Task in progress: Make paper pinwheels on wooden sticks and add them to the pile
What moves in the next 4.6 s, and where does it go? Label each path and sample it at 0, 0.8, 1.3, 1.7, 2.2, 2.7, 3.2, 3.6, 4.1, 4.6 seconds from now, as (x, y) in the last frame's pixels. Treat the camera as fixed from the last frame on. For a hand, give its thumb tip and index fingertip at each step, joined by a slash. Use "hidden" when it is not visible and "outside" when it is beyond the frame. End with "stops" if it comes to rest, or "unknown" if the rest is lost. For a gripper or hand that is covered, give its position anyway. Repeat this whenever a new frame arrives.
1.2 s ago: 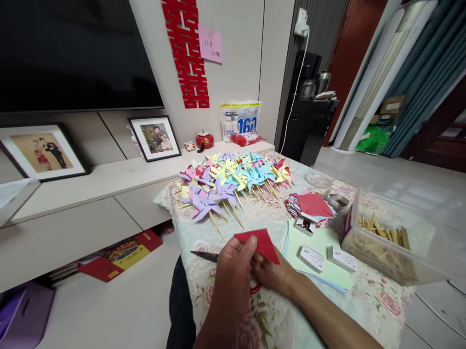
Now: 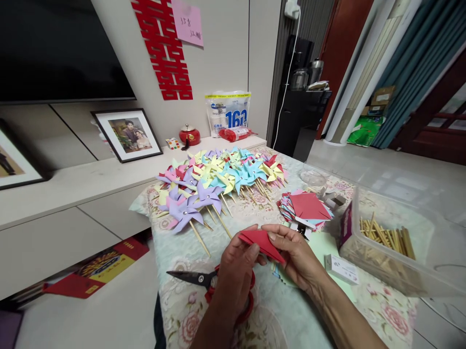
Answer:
red paper square with slits: (262, 243) (262, 245) (248, 239) (250, 242) (260, 246) (258, 242) (252, 244) (254, 242) (254, 238) (251, 233)
left hand: (260, 244)/(258, 230) (262, 244)/(258, 237) (252, 240)/(246, 232) (253, 242)/(247, 234) (261, 249)/(255, 237) (262, 245)/(259, 238) (261, 246)/(256, 241) (258, 246)/(254, 246) (254, 239)/(254, 230) (256, 241)/(251, 240)
right hand: (269, 235)/(264, 229) (268, 232)/(259, 230) (261, 250)/(260, 217) (264, 249)/(259, 222) (265, 239)/(265, 231) (266, 236)/(264, 230) (261, 240)/(260, 228) (278, 228)/(269, 218) (264, 247)/(262, 226) (262, 240)/(259, 228)

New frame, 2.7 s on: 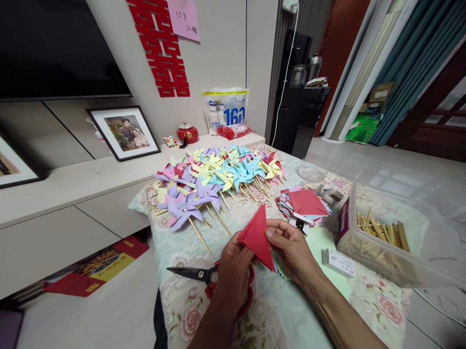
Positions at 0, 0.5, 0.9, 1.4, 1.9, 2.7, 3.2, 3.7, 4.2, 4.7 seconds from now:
red paper square with slits: (257, 238) (251, 239) (252, 237) (253, 234) (249, 228) (246, 230) (244, 228) (244, 229) (248, 232) (250, 235)
left hand: (260, 240)/(258, 233) (259, 241)/(255, 236) (256, 242)/(253, 242) (253, 234)/(252, 226) (254, 237)/(250, 235) (251, 236)/(247, 235) (251, 235)/(245, 234) (253, 236)/(246, 239) (252, 237)/(250, 244) (256, 239)/(254, 247)
right hand: (264, 231)/(262, 226) (260, 235)/(259, 224) (276, 223)/(268, 214) (262, 242)/(260, 222) (261, 236)/(258, 224) (265, 234)/(266, 215) (265, 235)/(263, 215) (261, 245)/(250, 245) (261, 245)/(257, 249) (260, 245)/(258, 220)

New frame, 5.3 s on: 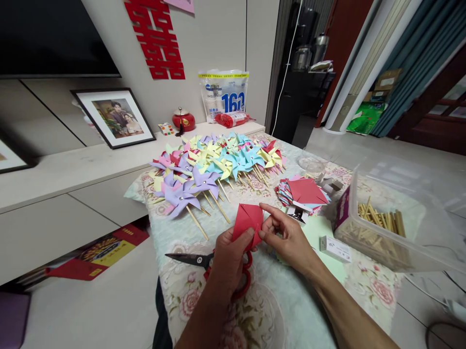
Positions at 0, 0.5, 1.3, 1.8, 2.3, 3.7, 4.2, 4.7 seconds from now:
red paper square with slits: (248, 223) (248, 223) (263, 238) (265, 236) (268, 219) (246, 219) (250, 221) (253, 223)
left hand: (256, 228)/(256, 232) (257, 228)/(254, 235) (264, 242)/(259, 244) (257, 216)/(256, 228) (275, 224)/(270, 218) (250, 222)/(249, 221) (255, 225)/(254, 224) (259, 228)/(258, 224)
right hand: (260, 232)/(258, 206) (259, 231)/(257, 206) (268, 238)/(258, 206) (268, 236)/(263, 200) (272, 220)/(275, 191) (259, 237)/(253, 241) (261, 231)/(262, 239) (264, 231)/(265, 239)

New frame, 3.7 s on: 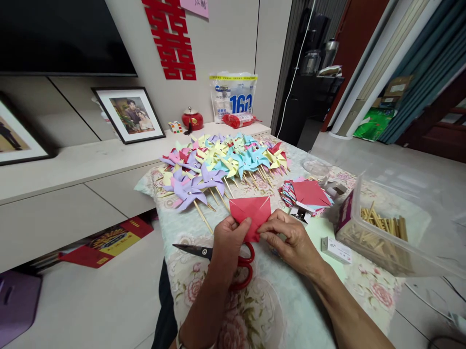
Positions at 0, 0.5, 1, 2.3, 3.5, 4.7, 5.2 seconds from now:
red paper square with slits: (251, 215) (254, 217) (257, 219) (256, 218) (258, 231) (273, 222) (260, 224)
left hand: (255, 218)/(253, 218) (259, 220)/(258, 220) (263, 224)/(262, 220) (262, 225)/(261, 222) (259, 239)/(256, 240) (272, 221)/(270, 224) (262, 222)/(260, 221)
right hand: (263, 232)/(257, 235) (264, 227)/(265, 235) (267, 227)/(268, 235) (264, 227)/(268, 237) (269, 227)/(266, 200) (274, 221)/(279, 191) (271, 221)/(272, 196)

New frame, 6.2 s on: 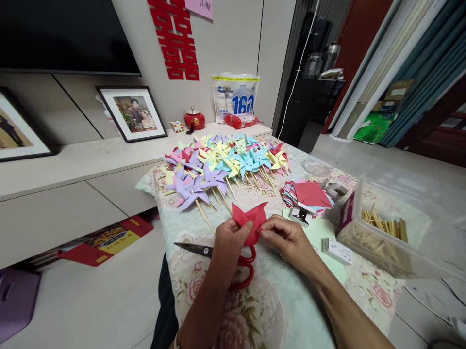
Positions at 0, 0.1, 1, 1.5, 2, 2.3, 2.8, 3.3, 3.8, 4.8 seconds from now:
red paper square with slits: (251, 221) (251, 221) (254, 224) (253, 223) (253, 223) (253, 222) (255, 222) (260, 227) (261, 227) (252, 221)
left hand: (258, 221)/(256, 223) (258, 222)/(256, 224) (262, 225)/(261, 228) (261, 226)/(260, 227) (262, 225)/(259, 228) (261, 225)/(260, 228) (258, 219)/(258, 219) (266, 226)/(263, 224) (267, 227)/(266, 224) (258, 224)/(257, 222)
right hand: (261, 231)/(259, 237) (260, 231)/(261, 237) (263, 230)/(268, 237) (261, 229)/(265, 238) (263, 229)/(267, 237) (263, 230)/(267, 237) (265, 225)/(268, 236) (265, 226)/(266, 232) (266, 227)/(268, 234) (260, 234)/(262, 240)

